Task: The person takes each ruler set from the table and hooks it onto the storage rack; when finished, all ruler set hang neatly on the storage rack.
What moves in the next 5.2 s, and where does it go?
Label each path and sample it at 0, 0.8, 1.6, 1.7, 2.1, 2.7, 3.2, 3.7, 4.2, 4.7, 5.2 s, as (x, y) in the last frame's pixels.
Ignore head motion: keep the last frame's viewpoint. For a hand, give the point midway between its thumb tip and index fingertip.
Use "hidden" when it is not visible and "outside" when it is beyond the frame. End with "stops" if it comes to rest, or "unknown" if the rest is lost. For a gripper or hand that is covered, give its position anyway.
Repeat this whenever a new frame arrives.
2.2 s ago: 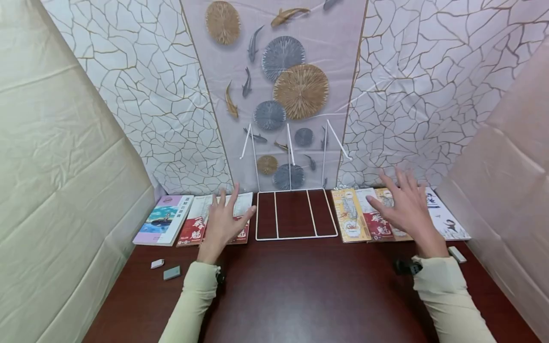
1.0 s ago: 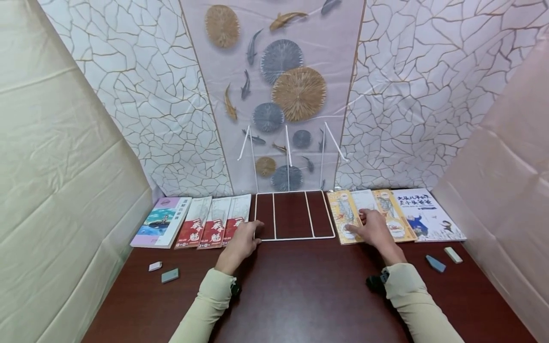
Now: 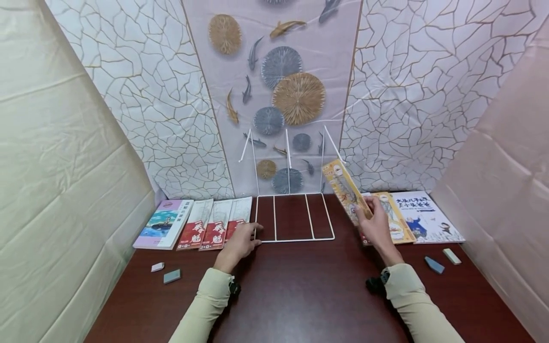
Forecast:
yellow ruler set pack: (346, 191) (346, 190) (347, 202) (350, 201) (354, 201) (340, 189) (330, 175) (326, 172) (329, 162) stops
right hand: (362, 203) (362, 200) (367, 213) (370, 212) (372, 212) (358, 199) (346, 187) (342, 186) (349, 187) (369, 212) (373, 213)

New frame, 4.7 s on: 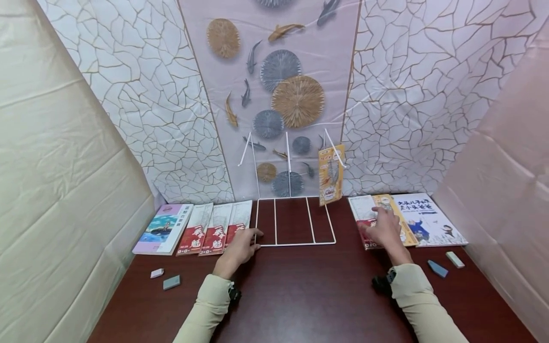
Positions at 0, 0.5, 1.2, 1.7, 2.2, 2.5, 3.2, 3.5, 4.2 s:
red and white ruler set pack: (366, 220) (366, 220) (371, 202) (356, 206) (348, 207) (347, 207) (343, 196) (339, 191) (334, 184)
right hand: (370, 215) (374, 216) (374, 203) (361, 205) (354, 203) (353, 202) (349, 191) (346, 185) (370, 192)

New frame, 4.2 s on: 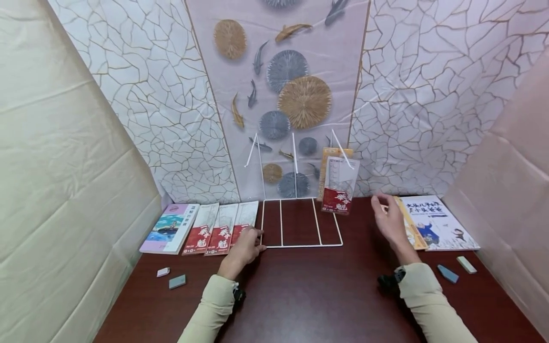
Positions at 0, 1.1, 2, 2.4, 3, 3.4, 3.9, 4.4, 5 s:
yellow ruler set pack: (407, 225) (391, 221) (395, 188) (389, 177) (306, 224) (302, 218) (301, 200) (298, 187) (299, 177)
right hand: (378, 194) (395, 216) (398, 190) (390, 180) (315, 216) (313, 211) (312, 196) (312, 184) (313, 199)

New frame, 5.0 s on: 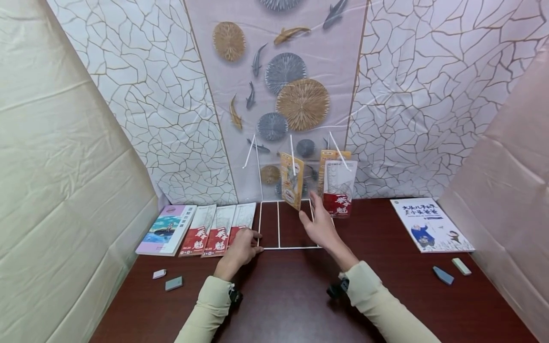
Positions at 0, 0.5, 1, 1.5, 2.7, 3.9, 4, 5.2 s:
red and white ruler set pack: (243, 224) (243, 224) (244, 224) (248, 227) (262, 206) (292, 213) (292, 213) (294, 196)
left hand: (268, 241) (259, 230) (259, 237) (257, 236) (262, 214) (292, 223) (292, 222) (264, 213)
right hand: (310, 200) (330, 233) (341, 238) stops

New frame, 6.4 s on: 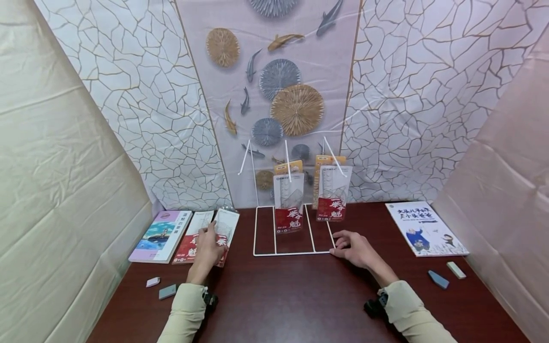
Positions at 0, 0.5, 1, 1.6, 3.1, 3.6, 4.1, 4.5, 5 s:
red and white ruler set pack: (221, 235) (224, 221) (226, 206) (226, 209) (247, 199) (250, 193) stops
red and white ruler set pack: (190, 237) (190, 237) (190, 237) (190, 237) (190, 237) (190, 237) (195, 234) (203, 236) (210, 238)
left hand: (227, 233) (226, 219) (226, 208) (227, 210) (247, 202) (238, 207) (213, 230) (217, 238) (221, 240)

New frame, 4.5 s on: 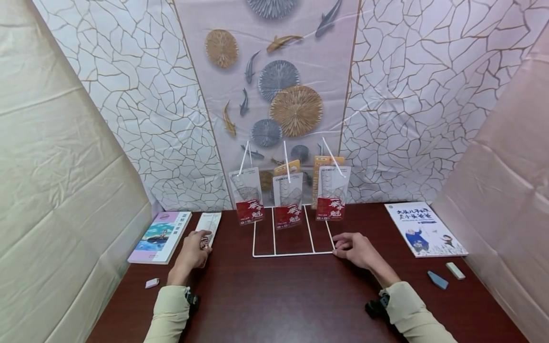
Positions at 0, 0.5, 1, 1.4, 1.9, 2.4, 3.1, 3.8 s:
red and white ruler set pack: (202, 237) (209, 239) (208, 234) (208, 216) (230, 213) (241, 213) stops
left hand: (217, 239) (220, 241) (206, 228) (208, 215) (229, 213) (240, 213) stops

